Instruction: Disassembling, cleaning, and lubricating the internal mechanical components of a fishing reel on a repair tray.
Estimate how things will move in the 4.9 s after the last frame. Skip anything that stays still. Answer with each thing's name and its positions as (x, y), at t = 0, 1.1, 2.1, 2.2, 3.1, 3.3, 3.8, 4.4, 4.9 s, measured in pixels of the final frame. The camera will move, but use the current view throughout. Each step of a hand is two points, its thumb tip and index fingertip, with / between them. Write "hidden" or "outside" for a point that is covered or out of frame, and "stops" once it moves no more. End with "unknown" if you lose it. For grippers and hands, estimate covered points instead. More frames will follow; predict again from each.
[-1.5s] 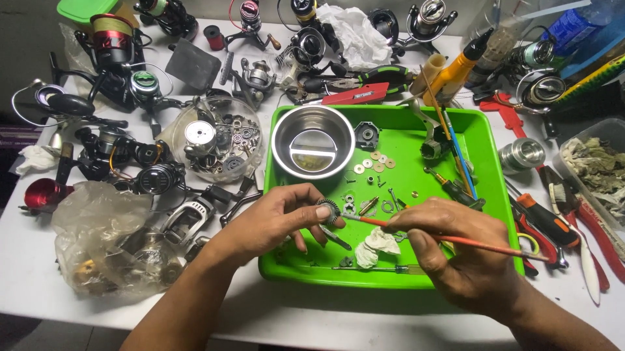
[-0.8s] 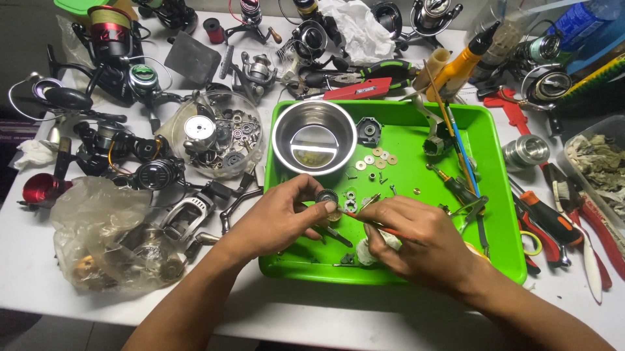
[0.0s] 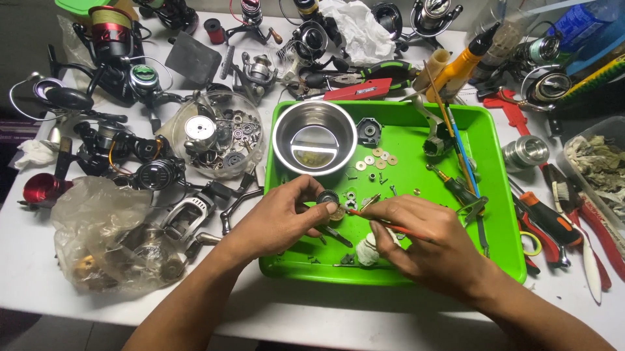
small dark metal gear: (328, 200) (328, 202) (325, 200) (323, 195) (331, 201) (330, 200) (340, 225) stops
thin red-handled paintbrush: (389, 226) (444, 238) (449, 219) (427, 213) (386, 223) (412, 213) (442, 178) (437, 182) (446, 182)
left hand: (335, 207)/(325, 202) (328, 202)/(327, 210) (326, 199)/(325, 205) (325, 197)/(323, 201) (340, 209)/(333, 207) (336, 205)/(332, 202) (338, 230)/(341, 224) stops
right hand: (372, 225)/(362, 217) (417, 230)/(395, 221) (418, 215)/(397, 212) (403, 213)/(387, 208) (371, 221)/(358, 218) (394, 214)/(380, 212) (443, 170)/(433, 182) (443, 176)/(432, 180) (446, 182)/(431, 186)

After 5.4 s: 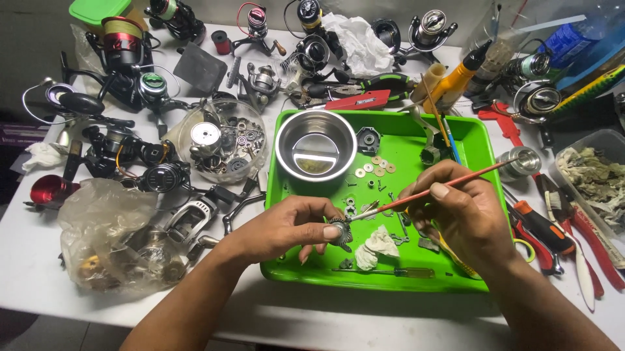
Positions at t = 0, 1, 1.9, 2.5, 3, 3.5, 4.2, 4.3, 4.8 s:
small dark metal gear: (339, 232) (339, 234) (339, 240) (338, 241) (339, 244) (338, 242) (339, 220) (337, 217) (336, 213)
thin red-handled paintbrush: (433, 190) (442, 199) (428, 194) (426, 191) (426, 193) (427, 194) (479, 217) (468, 225) (469, 217)
left hand: (337, 234)/(341, 232) (339, 239)/(342, 236) (337, 247)/(344, 237) (336, 248)/(344, 239) (338, 252)/(345, 245) (336, 250)/(341, 242) (335, 224)/(339, 222) (333, 220)/(334, 219) (330, 214)/(334, 216)
right hand: (433, 189)/(420, 193) (433, 204)/(420, 206) (428, 195)/(416, 197) (426, 192)/(412, 195) (424, 196)/(408, 198) (428, 194)/(415, 197) (460, 217)/(439, 213) (450, 227)/(428, 220) (446, 217)/(423, 215)

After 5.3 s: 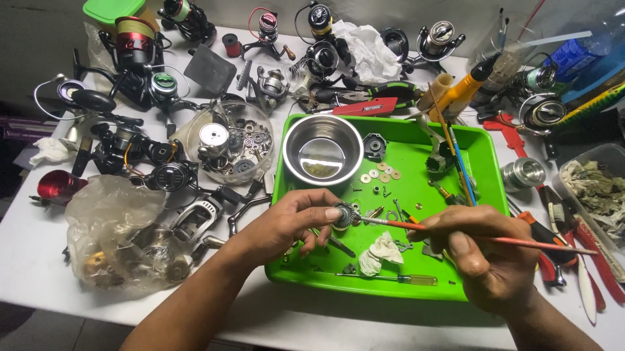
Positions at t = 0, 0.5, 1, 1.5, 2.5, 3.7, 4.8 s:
small dark metal gear: (343, 215) (342, 217) (332, 204) (336, 211) (341, 219) (346, 230) (337, 212)
thin red-handled paintbrush: (475, 235) (462, 238) (393, 236) (388, 236) (443, 196) (429, 189) (429, 197)
left hand: (337, 216)/(339, 219) (337, 216)/(341, 218) (337, 208)/(329, 207) (342, 214)/(338, 210) (338, 217)/(350, 218) (343, 237)/(351, 224) (336, 216)/(342, 213)
right hand: (453, 236)/(430, 228) (445, 238)/(423, 225) (379, 238)/(371, 232) (373, 237)/(366, 230) (443, 200)/(430, 197) (433, 178)/(428, 192) (414, 194)/(402, 201)

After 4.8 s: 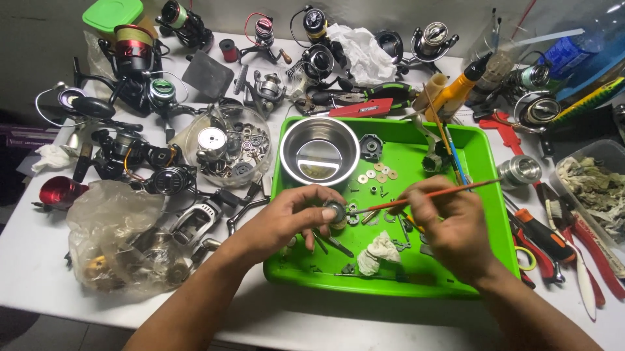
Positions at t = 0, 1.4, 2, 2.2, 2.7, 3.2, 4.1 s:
small dark metal gear: (334, 212) (336, 213) (341, 218) (343, 217) (342, 218) (343, 219) (348, 228)
thin red-handled paintbrush: (424, 196) (402, 221) (438, 188) (440, 188) (441, 191) (432, 185) (419, 181)
left hand: (333, 215)/(339, 213) (343, 220)/(340, 215) (338, 213)/(339, 224) (339, 215)/(342, 224) (337, 215)/(347, 222) (339, 221)/(351, 217) (347, 239)/(350, 224)
right hand: (409, 193)/(398, 200) (384, 220)/(374, 217) (437, 184)/(430, 190) (437, 186)/(430, 192) (440, 193)/(432, 192) (440, 177)/(437, 185) (427, 164)/(415, 188)

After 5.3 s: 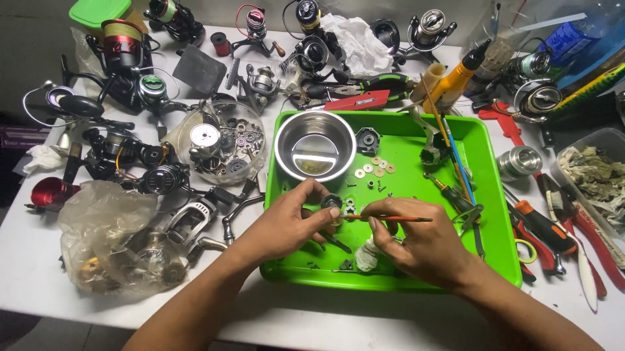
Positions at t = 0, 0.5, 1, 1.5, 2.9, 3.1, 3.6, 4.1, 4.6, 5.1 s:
small dark metal gear: (331, 203) (331, 205) (331, 200) (332, 203) (338, 203) (337, 200) (335, 193) (338, 206) (308, 197) (305, 228)
thin red-handled paintbrush: (385, 217) (399, 211) (434, 188) (433, 185) (426, 178) (432, 176) (436, 192) (432, 181) (475, 163) (399, 222)
left hand: (339, 216)/(332, 204) (339, 216)/(332, 204) (326, 195)/(339, 205) (325, 194)/(338, 205) (329, 206)/(343, 202) (328, 204)/(341, 201) (325, 196)/(337, 192) (334, 215)/(350, 199) (313, 210)/(307, 196) (303, 242)/(302, 223)
right hand: (370, 217)/(359, 213) (387, 211)/(374, 207) (431, 190)/(413, 186) (432, 185)/(414, 184) (436, 167)/(415, 187) (440, 166)/(418, 186) (429, 189)/(411, 198) (439, 174)/(422, 190) (475, 173)/(455, 163) (419, 242)/(396, 231)

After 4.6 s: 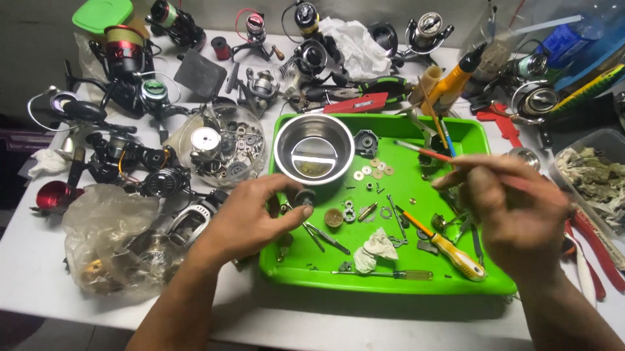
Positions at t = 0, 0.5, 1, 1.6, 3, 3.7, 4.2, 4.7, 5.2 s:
small dark metal gear: (306, 200) (303, 231) (323, 224) (396, 197) (404, 191) stops
thin red-handled paintbrush: (469, 166) (397, 224) (382, 240) (391, 237) stops
small crumpled white tissue: (375, 251) (375, 251) (375, 251) (375, 251) (378, 250) (382, 264) (396, 254) (385, 247) (386, 264)
left hand: (311, 213)/(305, 199) (301, 245)/(301, 226) (328, 231)/(319, 226) (398, 199)/(390, 206) (361, 267)/(357, 252) (373, 267)/(367, 259) (392, 257)/(393, 245) (389, 245)/(400, 233) (295, 284)/(293, 256)
right hand: (469, 176)/(450, 166) (417, 244)/(394, 233) (385, 248)/(391, 236) (394, 213)/(413, 184) (418, 228)/(417, 215) (386, 267)/(389, 263) (391, 256)/(387, 248) (387, 255)/(392, 232) (405, 256)/(403, 239)

